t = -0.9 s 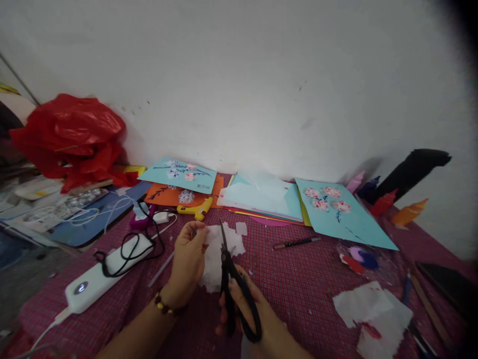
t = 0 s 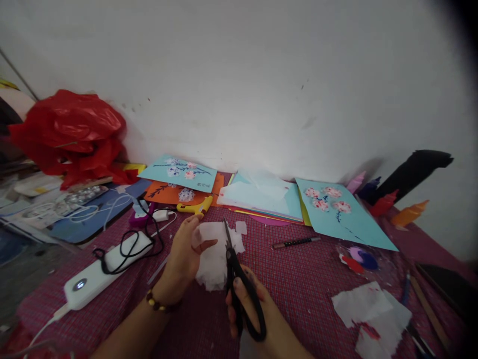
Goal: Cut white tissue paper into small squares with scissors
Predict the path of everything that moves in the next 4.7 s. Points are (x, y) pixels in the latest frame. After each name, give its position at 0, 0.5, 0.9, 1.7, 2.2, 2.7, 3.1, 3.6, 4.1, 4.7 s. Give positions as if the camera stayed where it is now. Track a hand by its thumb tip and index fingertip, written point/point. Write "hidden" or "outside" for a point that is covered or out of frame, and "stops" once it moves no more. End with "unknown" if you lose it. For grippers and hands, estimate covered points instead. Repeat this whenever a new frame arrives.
short white tissue strip: (213, 231) (215, 231) (205, 220) (208, 221) (207, 221) (213, 226) (219, 229) (220, 232) (209, 224) (212, 227)
left hand: (202, 220)/(199, 217) (210, 225)/(203, 227) (198, 218)/(192, 210) (205, 222)/(198, 214) (203, 222)/(197, 217) (207, 225)/(201, 219) (215, 230)/(209, 224) (219, 233)/(215, 226) (204, 223)/(199, 214) (209, 227)/(203, 220)
right hand: (233, 279)/(228, 275) (236, 276)/(232, 279) (246, 286)/(234, 280) (245, 286)/(233, 283) (242, 293)/(230, 280) (238, 296)/(230, 284) (241, 289)/(233, 284) (240, 287)/(235, 283) (264, 274)/(234, 278) (244, 295)/(233, 283)

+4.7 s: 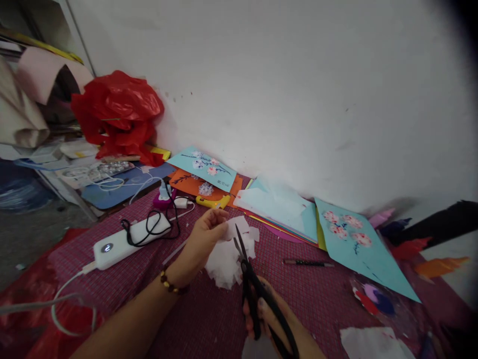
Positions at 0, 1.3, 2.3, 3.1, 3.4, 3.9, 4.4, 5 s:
black-handled scissors: (250, 280) (258, 276) (253, 281) (259, 283) (277, 280) outside outside outside
short white tissue strip: (235, 226) (236, 231) (238, 236) (240, 238) (226, 225) (226, 231) hidden hidden
white tissue sheet with a hole: (258, 348) (258, 348) (258, 348) (258, 348) (258, 348) (258, 348) (258, 348) outside
left hand: (233, 225)/(227, 217) (234, 236)/(230, 239) (234, 242)/(230, 244) (243, 251)/(247, 215) (229, 234)/(233, 231) (232, 232)/(237, 230) (259, 355)/(275, 354) (273, 324)/(277, 332)
right hand: (259, 300)/(243, 285) (259, 287)/(251, 279) (255, 294)/(246, 287) (282, 291)/(245, 285) (303, 294)/(262, 276) outside outside outside

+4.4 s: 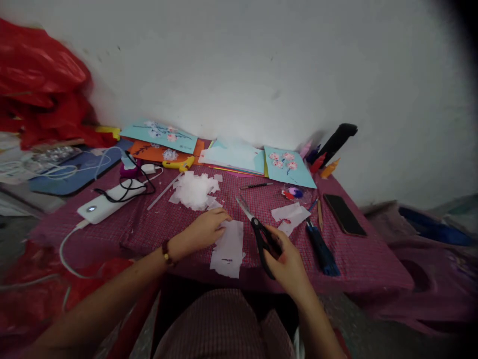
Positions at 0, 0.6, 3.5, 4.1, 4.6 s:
black-handled scissors: (258, 230) (274, 244) hidden hidden (262, 272)
white tissue sheet with a hole: (228, 248) (227, 241) (239, 236) (240, 236) (241, 241)
left hand: (223, 228)/(232, 225) (230, 214)/(232, 215) (236, 251)/(242, 254) (235, 253)/(241, 257) (238, 258)/(244, 262)
right hand: (264, 248)/(263, 226) (277, 261)/(280, 241) unknown

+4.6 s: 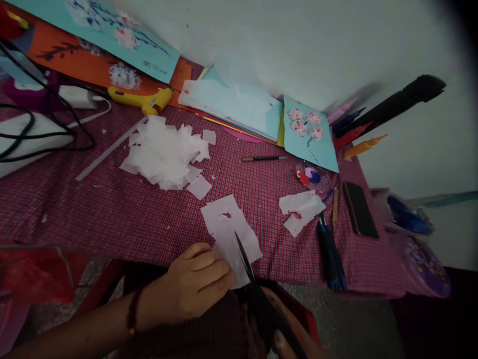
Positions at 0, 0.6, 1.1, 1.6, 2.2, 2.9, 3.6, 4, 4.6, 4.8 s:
black-handled scissors: (258, 296) (255, 290) (255, 285) (250, 276) (248, 274) (253, 265) (257, 257) (300, 244) (226, 179) (211, 167)
white tissue sheet with a hole: (232, 237) (231, 239) (231, 241) (233, 249) (232, 250) (232, 246) (244, 231) (244, 231) (244, 231) hidden
long white tissue strip: hidden hidden hidden hidden hidden hidden (234, 276) (239, 272) (175, 137) (154, 92)
left hand: (227, 280)/(233, 280) (229, 287)/(236, 281) (229, 287)/(234, 288) (236, 310)/(241, 305) (206, 256)/(215, 243) (207, 254)/(214, 246) (214, 244)/(226, 243) (223, 246)/(222, 247) unknown
right hand: (275, 332)/(248, 293) (262, 320)/(245, 284) (272, 325)/(244, 291) (261, 308)/(237, 280) (255, 304)/(238, 281) unknown

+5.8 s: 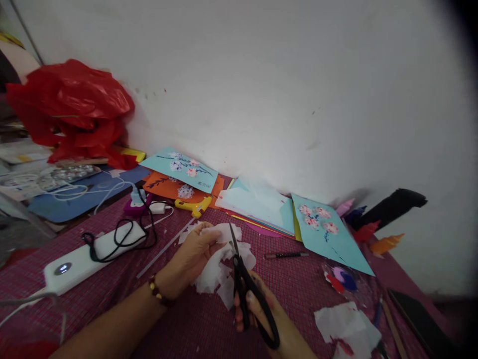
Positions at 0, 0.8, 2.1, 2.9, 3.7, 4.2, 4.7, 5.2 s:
black-handled scissors: (242, 276) (242, 274) (240, 276) (237, 284) (237, 284) (237, 284) (241, 283) (256, 277)
long white tissue strip: (226, 234) (214, 229) (218, 237) (215, 232) (217, 236) (218, 236) (211, 231) (199, 236)
left hand: (222, 231)/(212, 230) (213, 226)/(206, 225) (212, 243)/(209, 242) (214, 227)/(210, 225) (217, 239)/(218, 224) (215, 243)/(220, 226) (209, 237)/(215, 221) (202, 240)/(210, 222)
right hand: (247, 292)/(234, 277) (252, 289)/(235, 280) (245, 291)/(236, 289) (252, 303)/(234, 295) (245, 300)/(232, 298) (241, 301)/(232, 296) (255, 296)/(235, 291) (272, 290)/(249, 281)

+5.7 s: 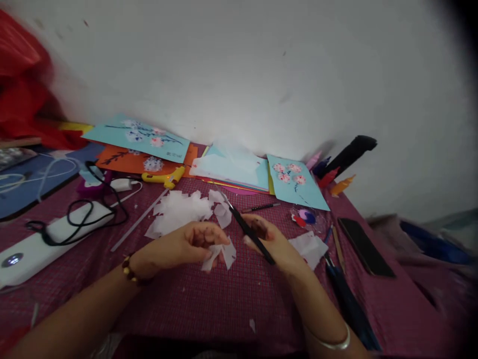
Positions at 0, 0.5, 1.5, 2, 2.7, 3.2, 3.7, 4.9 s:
black-handled scissors: (246, 227) (254, 207) (247, 209) (247, 211) (250, 206) (262, 208) (248, 234) (222, 234)
long white tissue strip: (220, 255) (225, 257) (229, 233) (244, 269) stops
ragged white tissue piece: (221, 208) (230, 203) (227, 213) (227, 213) (233, 213) (235, 209) (208, 213) hidden
left hand: (220, 258)/(228, 247) (224, 267)/(233, 258) (222, 253)/(236, 226) (224, 227)/(223, 234) (236, 208)/(226, 182) (242, 197)/(238, 200) (220, 184)/(214, 194) unknown
right hand: (240, 237)/(237, 223) (252, 221)/(256, 205) (234, 232)/(235, 233) (255, 222)/(255, 209) (251, 217)/(251, 205) (266, 222)/(258, 208) (274, 250)/(240, 236) (236, 244)/(221, 235)

